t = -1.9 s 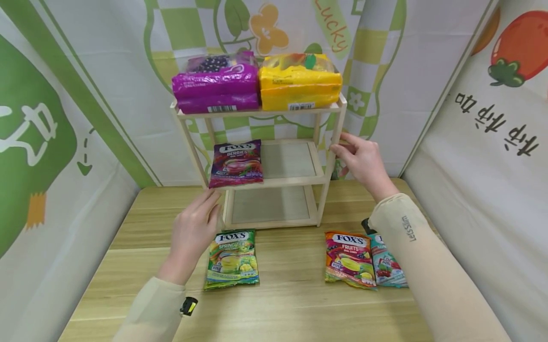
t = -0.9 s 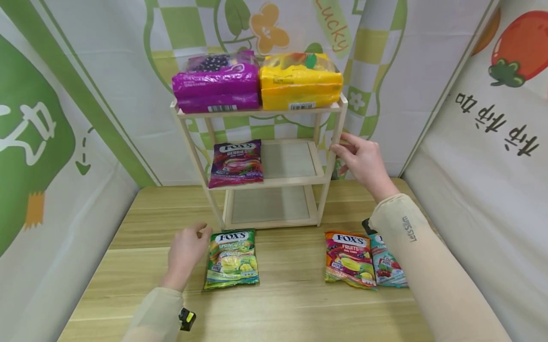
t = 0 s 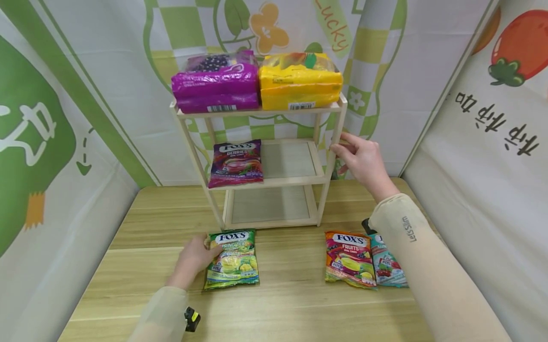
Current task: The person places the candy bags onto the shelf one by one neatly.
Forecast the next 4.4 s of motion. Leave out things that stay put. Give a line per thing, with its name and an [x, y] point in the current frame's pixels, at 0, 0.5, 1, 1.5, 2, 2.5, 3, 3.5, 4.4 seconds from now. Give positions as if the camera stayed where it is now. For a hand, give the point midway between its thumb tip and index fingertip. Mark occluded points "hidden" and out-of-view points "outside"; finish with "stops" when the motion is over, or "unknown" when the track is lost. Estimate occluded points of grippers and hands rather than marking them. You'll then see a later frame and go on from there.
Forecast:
green Fox's Spring Tea candy bag: [233, 259] [233, 259] [233, 259] [233, 259] [233, 259] [233, 259] [234, 260] [237, 259] [247, 253]
left hand: [207, 239] [211, 245] [211, 245] [211, 246] [211, 245] [211, 242] [215, 244] [220, 243] [231, 236]

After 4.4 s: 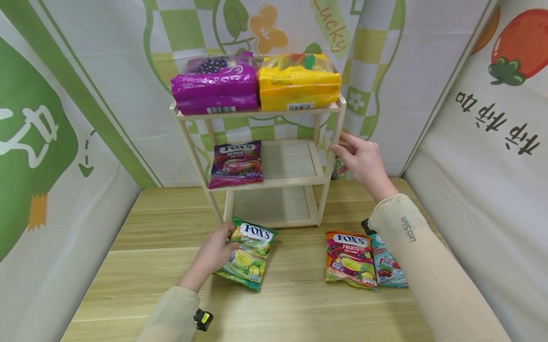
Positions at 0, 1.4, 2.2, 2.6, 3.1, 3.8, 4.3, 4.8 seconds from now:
green Fox's Spring Tea candy bag: [247, 254] [264, 239] [270, 226] [272, 220] [276, 211] [280, 202] [282, 199] [286, 196]
left hand: [232, 236] [245, 224] [249, 212] [251, 207] [253, 199] [253, 190] [255, 186] [256, 182]

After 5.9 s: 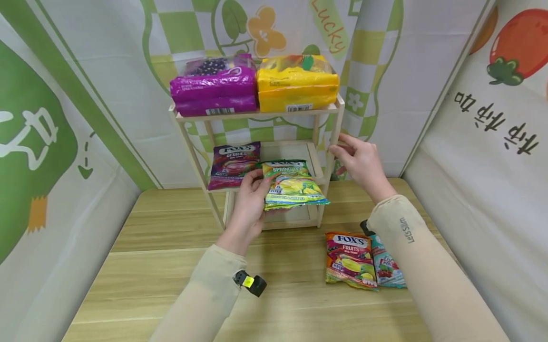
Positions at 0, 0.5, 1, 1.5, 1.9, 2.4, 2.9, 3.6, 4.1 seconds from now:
green Fox's Spring Tea candy bag: [290, 184] [291, 178] [290, 175] [289, 171] [289, 170] [289, 167] [288, 164] stops
left hand: [259, 174] [261, 173] [278, 185] [281, 186] [281, 185] [283, 183] [282, 180] [278, 178] [277, 177]

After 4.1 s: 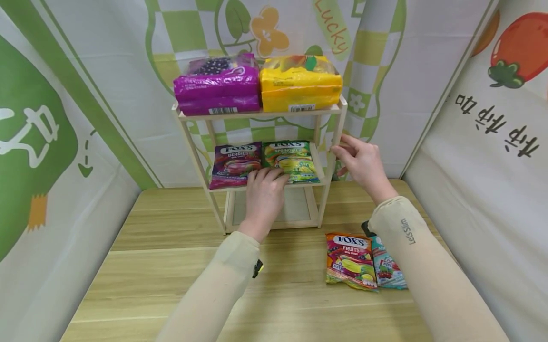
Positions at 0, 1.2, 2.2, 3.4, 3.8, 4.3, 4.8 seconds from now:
left hand: [278, 177] [281, 179] [272, 183] [205, 170] [190, 160] [189, 149] [190, 150]
right hand: [324, 143] [323, 143] [324, 143] [326, 144] [333, 160] [339, 192] [341, 217]

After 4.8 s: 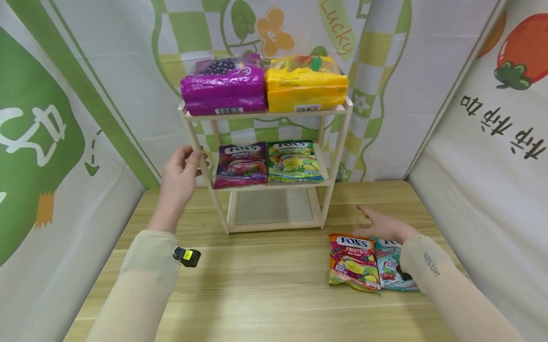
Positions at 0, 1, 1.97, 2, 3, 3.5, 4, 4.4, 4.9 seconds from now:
orange-red Fox's Fruits candy bag: [354, 262] [354, 262] [350, 264] [350, 265] [344, 268] [340, 262] stops
right hand: [344, 218] [340, 242] [334, 246] [333, 246] [334, 247] [331, 239] stops

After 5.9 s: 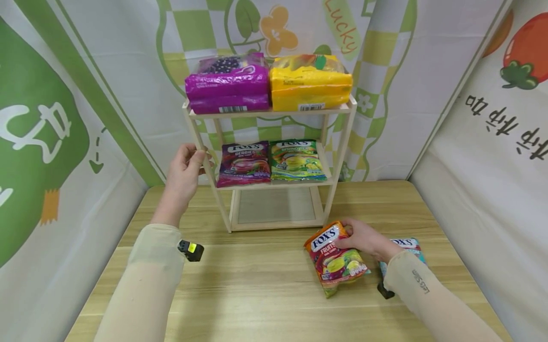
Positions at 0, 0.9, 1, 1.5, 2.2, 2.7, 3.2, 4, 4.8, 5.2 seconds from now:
orange-red Fox's Fruits candy bag: [336, 257] [326, 253] [324, 253] [320, 249] [315, 245] [310, 241] [307, 239] [302, 237] stops
right hand: [327, 232] [321, 228] [320, 227] [317, 225] [313, 222] [311, 219] [308, 217] [304, 217] stops

